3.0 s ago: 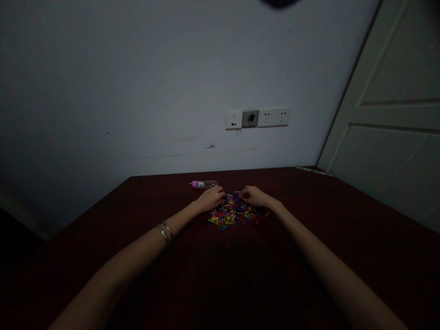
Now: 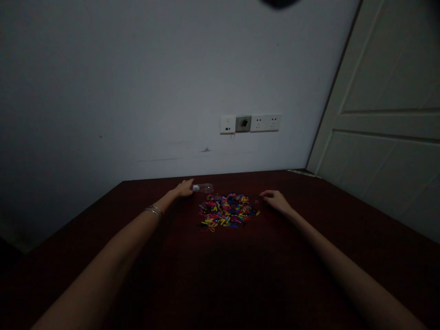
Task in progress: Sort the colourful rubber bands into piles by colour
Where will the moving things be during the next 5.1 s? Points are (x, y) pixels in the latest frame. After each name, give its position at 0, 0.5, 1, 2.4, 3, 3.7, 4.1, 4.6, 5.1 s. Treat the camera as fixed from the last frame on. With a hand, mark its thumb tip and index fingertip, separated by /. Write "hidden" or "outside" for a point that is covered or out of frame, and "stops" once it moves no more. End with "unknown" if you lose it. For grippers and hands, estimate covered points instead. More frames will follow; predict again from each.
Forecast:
small clear bottle with pink cap: (201, 188) (201, 186) (222, 172) (253, 181) (253, 181) (249, 177) (231, 177) (229, 180) (213, 195)
left hand: (192, 191)/(194, 180) (193, 190)/(194, 185) (219, 172)/(219, 165) (246, 184)/(244, 171) (197, 186)/(198, 183) (196, 189)/(199, 185) (197, 190)/(200, 186) (198, 190)/(201, 186) (202, 190)/(206, 187)
right hand: (265, 199)/(260, 197) (266, 200)/(261, 200) (267, 199)/(262, 199) (269, 197)/(264, 196) (263, 195)/(262, 187) (241, 186)/(244, 181) (228, 187)/(231, 181) (233, 187)/(241, 176) (224, 197)/(216, 187)

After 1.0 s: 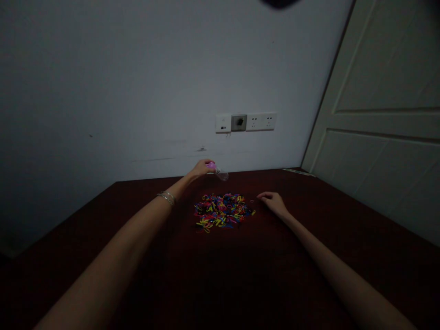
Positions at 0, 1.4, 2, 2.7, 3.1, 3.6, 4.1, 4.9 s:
small clear bottle with pink cap: (218, 171) (249, 180) (249, 180) (245, 176) (226, 177) (224, 180) (209, 195) (218, 186)
left hand: (215, 171)/(215, 165) (242, 184)/(239, 171) (192, 186)/(193, 183) (191, 190)/(194, 185) (193, 190)/(196, 186) stops
right hand: (262, 198)/(257, 198) (264, 196)/(259, 195) (258, 194)/(258, 186) (237, 185)/(240, 180) (224, 187)/(227, 180) (229, 186)/(237, 176) (220, 196)/(212, 187) (226, 189)/(227, 178)

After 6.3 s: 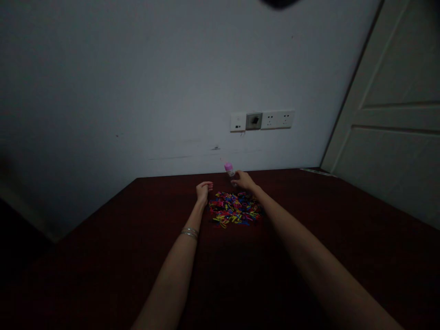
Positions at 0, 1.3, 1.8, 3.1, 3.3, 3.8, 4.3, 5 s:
left hand: (208, 187)/(212, 184) (209, 186)/(212, 184) (208, 186)/(211, 184) (209, 186)/(212, 185) (210, 187)/(213, 186) (220, 197)/(221, 197) (212, 227)/(212, 225) (212, 226)/(214, 227)
right hand: (233, 182)/(234, 176) (251, 183)/(254, 177) (257, 195)/(254, 193) (251, 202)/(246, 201) (249, 204)/(245, 203) (254, 207)/(251, 208) (258, 216)/(256, 217) (255, 219)/(252, 219)

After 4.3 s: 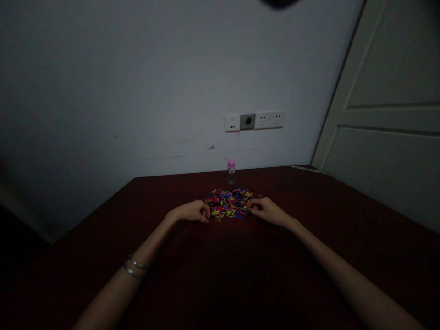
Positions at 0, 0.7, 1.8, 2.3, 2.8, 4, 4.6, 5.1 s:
left hand: (207, 223)/(208, 221) (208, 221)/(210, 223) (208, 221)/(210, 223) (218, 220)/(219, 222) (222, 208)/(222, 209) (225, 226)/(225, 224) (218, 216)/(219, 218) (206, 195)/(205, 202)
right hand: (251, 211)/(249, 213) (248, 214)/(245, 215) (246, 217)/(242, 216) (238, 216)/(239, 214) (235, 205)/(236, 204) (250, 214)/(251, 214) (252, 210)/(252, 213) (240, 224)/(238, 225)

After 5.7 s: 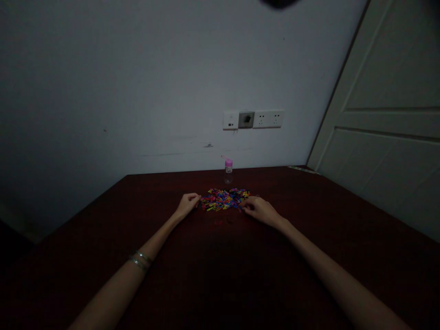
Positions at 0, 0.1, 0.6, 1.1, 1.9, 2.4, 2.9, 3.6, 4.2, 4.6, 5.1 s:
pink rubber band: hidden hidden (242, 208) (243, 219) stops
yellow rubber band: hidden hidden hidden hidden hidden hidden hidden (207, 204) (205, 202) (208, 222) (204, 222)
left hand: (201, 196)/(201, 202) (201, 196)/(201, 202) (200, 196)/(201, 202) (201, 197)/(201, 203) (206, 209)/(206, 210) (205, 208)/(206, 210) (207, 210)/(207, 210) (204, 206)/(205, 206) (203, 202)/(204, 203) (203, 222)/(204, 224) (200, 222)/(202, 223)
right hand: (245, 209)/(243, 209) (244, 210)/(244, 210) (245, 209)/(244, 210) (249, 219)/(248, 220) (256, 207)/(253, 208) (256, 207)/(253, 208) stops

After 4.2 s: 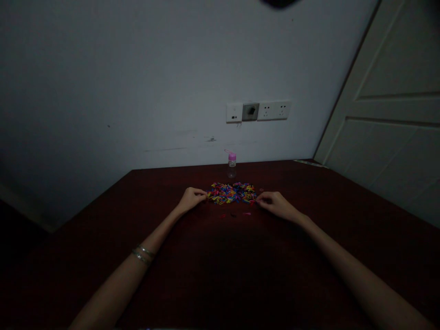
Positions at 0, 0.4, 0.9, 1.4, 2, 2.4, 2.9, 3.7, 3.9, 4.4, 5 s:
pink rubber band: (247, 214) (247, 214) (247, 214) (247, 213) (256, 209) hidden hidden (255, 210) stops
yellow rubber band: (208, 195) (211, 215) (208, 215) (208, 215) (205, 214) hidden hidden hidden (204, 214) stops
left hand: (206, 196)/(207, 197) (206, 215)/(208, 217) (204, 214)/(205, 216) (207, 218)/(208, 215) (203, 215)/(204, 213) (218, 218)/(219, 214) (218, 216)/(218, 217) (219, 211)/(219, 213) (213, 198)/(213, 201) (198, 186)/(199, 190) (198, 184)/(199, 188)
right hand: (259, 202)/(257, 205) (259, 203)/(256, 205) (259, 203)/(256, 205) (252, 214)/(251, 213) (259, 213)/(258, 212) (239, 216)/(239, 213) (246, 214)/(245, 213) (261, 211)/(259, 212) (262, 211)/(259, 212) (261, 200)/(256, 199) (256, 203)/(252, 206)

